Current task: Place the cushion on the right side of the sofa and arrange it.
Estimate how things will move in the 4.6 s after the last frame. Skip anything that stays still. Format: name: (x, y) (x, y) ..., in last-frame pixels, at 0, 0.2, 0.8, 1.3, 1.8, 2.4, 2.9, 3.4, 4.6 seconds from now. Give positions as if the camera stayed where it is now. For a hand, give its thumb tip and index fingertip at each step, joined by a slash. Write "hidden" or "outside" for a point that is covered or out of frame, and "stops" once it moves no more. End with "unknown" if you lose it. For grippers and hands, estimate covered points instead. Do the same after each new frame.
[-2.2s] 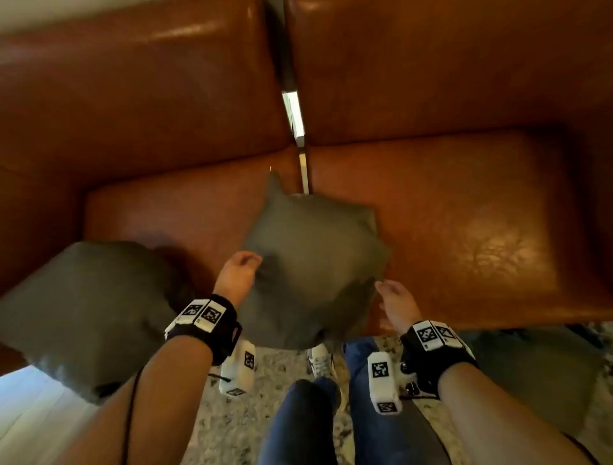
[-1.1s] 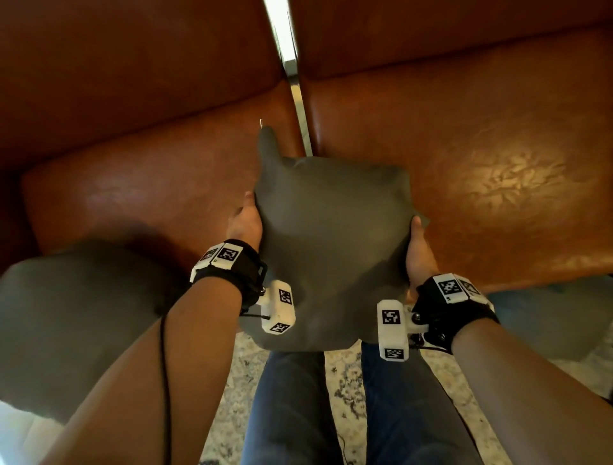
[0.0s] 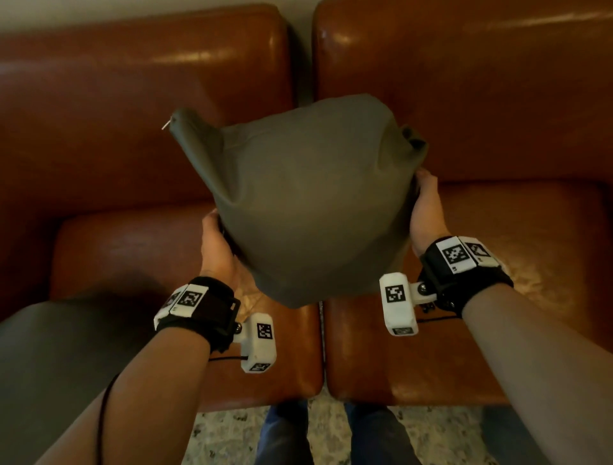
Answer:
olive green cushion: (314, 197) (312, 192) (288, 208) (308, 204) (311, 202) (312, 197) (325, 202) stops
olive green cushion: (62, 369) (62, 369) (62, 369) (62, 369) (62, 369) (62, 369) (62, 369) (62, 369) (105, 385)
left hand: (226, 207)/(246, 210) (222, 199)/(237, 203) (219, 262)/(233, 257) (267, 172)/(236, 152) (230, 204)/(223, 191) (231, 253)/(233, 247) (221, 385)/(232, 380) (76, 411)/(83, 412) outside
right hand: (417, 167)/(398, 163) (408, 163)/(397, 157) (324, 168)/(336, 136) (406, 225)/(413, 240) (399, 209)/(384, 209) (402, 230)/(402, 224) (310, 354)/(310, 363) (198, 393)/(198, 401) (110, 400)/(142, 407)

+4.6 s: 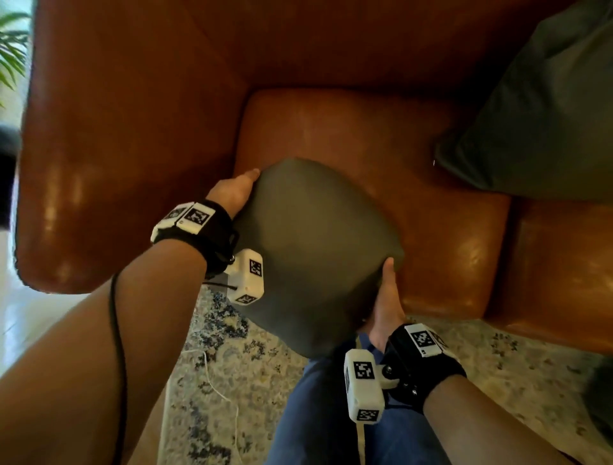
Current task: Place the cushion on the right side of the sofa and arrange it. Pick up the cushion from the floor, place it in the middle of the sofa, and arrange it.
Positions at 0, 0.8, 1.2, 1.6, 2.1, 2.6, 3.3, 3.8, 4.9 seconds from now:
olive green cushion: (311, 254) (339, 78) (332, 87) (334, 93) (329, 86) (329, 86) hidden hidden hidden
olive green zippered cushion: (601, 403) (601, 403) (601, 403) (601, 403) (601, 403) (601, 403) (601, 403) (601, 403) outside
left hand: (261, 161)/(245, 186) (241, 81)/(261, 81) (248, 82)/(266, 86) (250, 92)/(262, 98) (292, 199)/(301, 203) (423, 347)/(423, 348) outside outside outside
right hand: (384, 254)/(363, 278) (445, 61)/(425, 67) (430, 80)/(425, 74) (435, 91)/(436, 81) (452, 214)/(436, 211) (539, 423)/(519, 414) outside outside outside

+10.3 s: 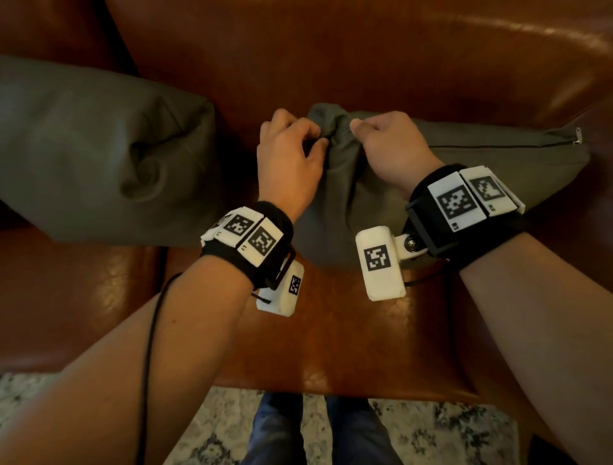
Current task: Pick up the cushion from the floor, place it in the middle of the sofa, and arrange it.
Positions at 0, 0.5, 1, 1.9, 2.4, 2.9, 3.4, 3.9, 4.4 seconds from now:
olive green zippered cushion: (417, 184) (409, 187) (397, 184) (416, 190) (403, 196) (397, 200) (415, 199) (438, 197) (404, 184)
left hand: (323, 138)/(319, 138) (285, 94)/(298, 110) (299, 142)/(297, 149) (435, 182)/(422, 137) (545, 189)/(526, 132) (552, 148)/(526, 122) (531, 101)/(537, 149) (379, 108)/(339, 62) (517, 244)/(462, 222)
right hand: (350, 118)/(351, 148) (333, 115)/(339, 149) (328, 131)/(325, 146) (541, 173)/(562, 174) (552, 168)/(541, 201) (522, 213)/(524, 187) (441, 252)/(429, 254) (521, 240)/(509, 259) (504, 207)/(503, 232)

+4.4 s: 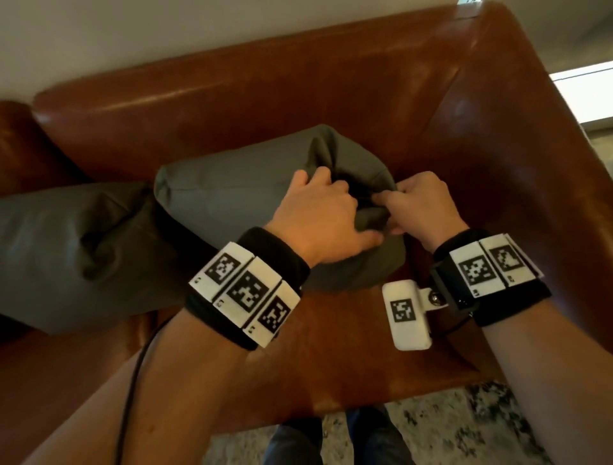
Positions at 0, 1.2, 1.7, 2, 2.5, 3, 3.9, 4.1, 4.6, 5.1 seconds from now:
olive green zippered cushion: (287, 203) (311, 204) (304, 201) (310, 202) (303, 201) (291, 207) (300, 207) (299, 206) (295, 203) (278, 203)
left hand: (378, 224)/(342, 218) (248, 203)/(255, 218) (219, 211)/(227, 210) (251, 185)/(250, 177) (230, 178)/(228, 181) (223, 174)/(222, 177) (257, 174)/(252, 162) (258, 168)/(250, 174) (244, 166)/(244, 175) (219, 150)/(219, 157)
right hand: (373, 196)/(383, 215) (364, 152)/(380, 143) (256, 177)/(259, 158) (271, 182)/(272, 163) (272, 181)/(273, 165) (249, 166)/(247, 165) (252, 161)/(246, 165) (250, 159)/(247, 164) (243, 156)/(238, 161) (210, 169)/(235, 159)

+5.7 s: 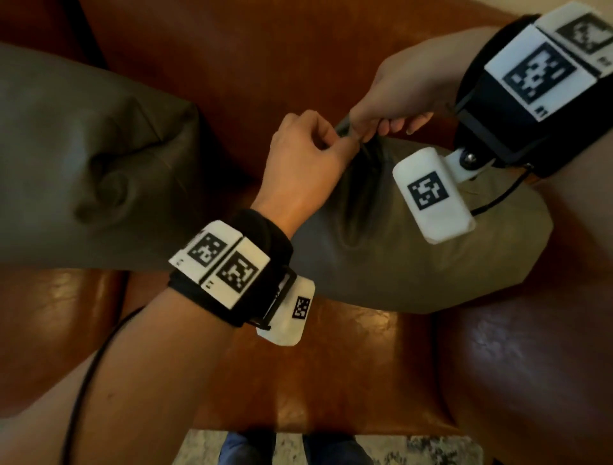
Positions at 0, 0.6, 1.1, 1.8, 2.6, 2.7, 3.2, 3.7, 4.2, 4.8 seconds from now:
left hand: (352, 136)/(336, 144) (333, 140)/(334, 150) (314, 152)/(329, 156) (317, 144)/(323, 130) (324, 137)/(334, 121) (344, 153)/(336, 113) (336, 141)/(342, 171) (331, 135)/(339, 169) (329, 125)/(326, 171) (321, 129)/(332, 170)
right hand: (351, 131)/(365, 139) (332, 119)/(351, 116) (337, 128)/(346, 142) (327, 136)/(339, 134) (353, 143)/(352, 162) (354, 162)/(345, 173) (348, 125)/(332, 132) (348, 135)/(320, 131) (350, 144)/(320, 130) (343, 123)/(324, 115)

